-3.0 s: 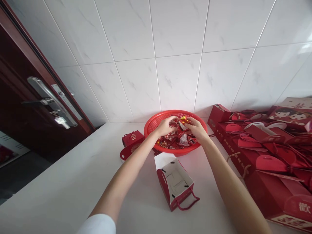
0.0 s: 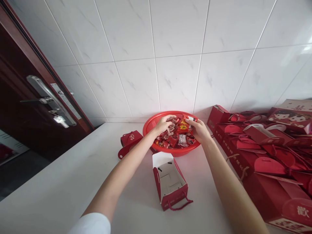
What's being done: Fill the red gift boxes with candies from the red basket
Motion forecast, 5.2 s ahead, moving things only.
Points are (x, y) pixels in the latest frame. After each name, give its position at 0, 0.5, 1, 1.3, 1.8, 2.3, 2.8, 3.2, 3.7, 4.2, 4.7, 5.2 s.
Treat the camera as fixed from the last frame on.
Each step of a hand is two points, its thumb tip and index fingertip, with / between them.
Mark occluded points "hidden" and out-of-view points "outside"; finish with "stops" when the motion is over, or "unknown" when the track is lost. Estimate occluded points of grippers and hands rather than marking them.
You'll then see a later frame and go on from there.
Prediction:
bunch of red and gold candy packets: (186, 123) (184, 125) (192, 120) (191, 120) (191, 120) (191, 121) (191, 120) (190, 120) (181, 126) (189, 126) stops
square red candy packet with white print: hidden hidden hidden hidden hidden hidden hidden (172, 123) (161, 135) (167, 139) stops
left hand: (173, 124)/(178, 118) (179, 124)/(179, 119) (178, 150)/(188, 150) (176, 143)/(175, 139) (172, 128)/(166, 128) (180, 125)/(170, 125) (180, 119)/(175, 120) (181, 119)/(181, 118) (165, 132)/(168, 123) (170, 140)/(171, 127) (171, 144)/(172, 130) (171, 144)/(170, 132)
right hand: (184, 119)/(185, 119) (179, 123)/(181, 122) (190, 116)/(193, 116) (191, 115)/(193, 116) (191, 116)/(193, 116) (191, 116)/(192, 116) (190, 116)/(192, 116) (188, 116)/(190, 116) (176, 121)/(176, 119) (184, 121)/(187, 119) (187, 120)/(190, 118) (186, 120)/(188, 119)

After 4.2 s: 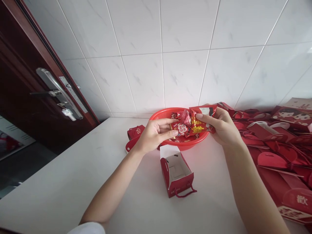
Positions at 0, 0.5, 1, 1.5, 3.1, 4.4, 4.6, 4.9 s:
red gift box with cord handles: (176, 172) (176, 172) (176, 172) (176, 172) (178, 173) (183, 177) stops
bunch of red and gold candy packets: (199, 119) (200, 118) (200, 119) (201, 119) (194, 126) (184, 129) (183, 128) (180, 128)
square red candy packet with white print: (181, 129) (182, 128) (183, 128) (184, 128) (183, 178) stops
left hand: (179, 132)/(180, 121) (181, 136)/(181, 124) (180, 136)/(179, 125) (181, 133)/(181, 126) (171, 159)/(166, 160) (178, 161)/(175, 156) (183, 144)/(178, 149) (175, 125)/(171, 133)
right hand: (195, 114)/(196, 112) (197, 113)/(199, 112) (197, 113)/(198, 113) (197, 113)/(201, 113) (188, 124)/(188, 120) (180, 123)/(181, 128) (181, 122)/(183, 126) (184, 131)/(187, 126)

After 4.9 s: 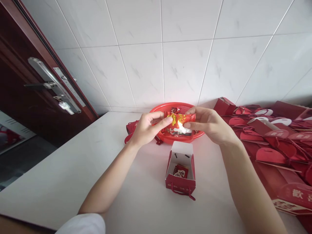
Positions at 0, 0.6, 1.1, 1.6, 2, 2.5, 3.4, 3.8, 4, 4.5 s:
red gift box with cord handles: (181, 170) (181, 170) (181, 170) (181, 170) (181, 170) (181, 170) (177, 167) (177, 165) stops
bunch of red and gold candy packets: (179, 122) (176, 119) (179, 131) (180, 128) (180, 130) (187, 127) (180, 159) stops
left hand: (174, 119)/(170, 127) (170, 114)/(171, 116) (176, 122)/(174, 127) (178, 123)/(159, 133) (178, 125)/(159, 134) (179, 156)/(167, 151) (164, 150)/(171, 152) (165, 149)/(169, 155) (166, 151)/(165, 156) (167, 156)/(161, 164)
right hand: (183, 125)/(186, 120) (180, 125)/(184, 119) (181, 119)/(182, 123) (183, 115)/(183, 118) (182, 117)/(183, 121) (192, 120)/(197, 120) (188, 152)/(183, 155) (184, 157)/(187, 162) (184, 152)/(181, 153) (190, 171)/(199, 165)

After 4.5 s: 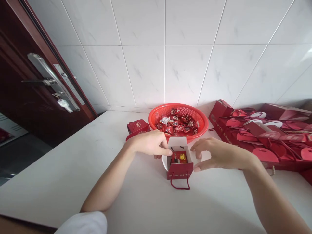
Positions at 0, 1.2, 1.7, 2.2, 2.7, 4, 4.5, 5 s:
red gift box with cord handles: (179, 161) (181, 165) (183, 165) (179, 166) (178, 167) (179, 166) (185, 160) (198, 163)
left hand: (169, 155)/(163, 162) (169, 171)/(179, 161) (177, 157)/(184, 155) (178, 162)/(173, 155) (180, 163)/(173, 153) (181, 160)/(176, 148) (181, 144)/(179, 139) (196, 153)/(197, 124)
right hand: (191, 169)/(200, 163) (188, 162)/(184, 155) (190, 159)/(185, 159) (187, 160)/(198, 163) (195, 167)/(195, 172) (195, 156)/(203, 151) (202, 137)/(203, 136) (196, 143)/(197, 136)

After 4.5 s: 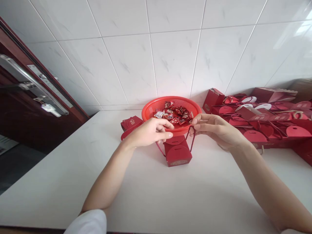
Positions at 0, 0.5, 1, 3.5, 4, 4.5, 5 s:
red gift box with cord handles: (177, 151) (189, 151) (188, 149) hidden hidden hidden hidden
red gift box with cord handles: (132, 126) (132, 126) (132, 126) (132, 126) (129, 139) (174, 161) (175, 155)
left hand: (175, 136)/(173, 132) (188, 142)/(189, 115) (191, 146)/(188, 115) (126, 131)/(125, 121) (120, 124)/(125, 117) (171, 139)/(178, 143) (167, 165)/(176, 135)
right hand: (194, 127)/(195, 126) (188, 133)/(189, 127) (191, 124)/(194, 120) (219, 140)/(216, 141) (203, 147)/(200, 150) (174, 164)/(179, 169) (188, 155)/(182, 147)

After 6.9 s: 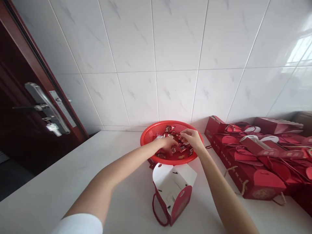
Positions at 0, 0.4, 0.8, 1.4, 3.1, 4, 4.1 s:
handful of red wrapped candies: (180, 138) (174, 137) (175, 134) (179, 134) (187, 132) stops
left hand: (172, 157)/(174, 152) (175, 143)/(173, 139) (178, 143)/(178, 133) (176, 138)/(178, 127) (172, 156)/(168, 149) (175, 137)/(170, 139) (174, 137)/(170, 139)
right hand: (181, 134)/(180, 135) (179, 134)/(180, 133) (179, 133)/(182, 135) (183, 133)/(185, 130) (185, 127)/(185, 128) stops

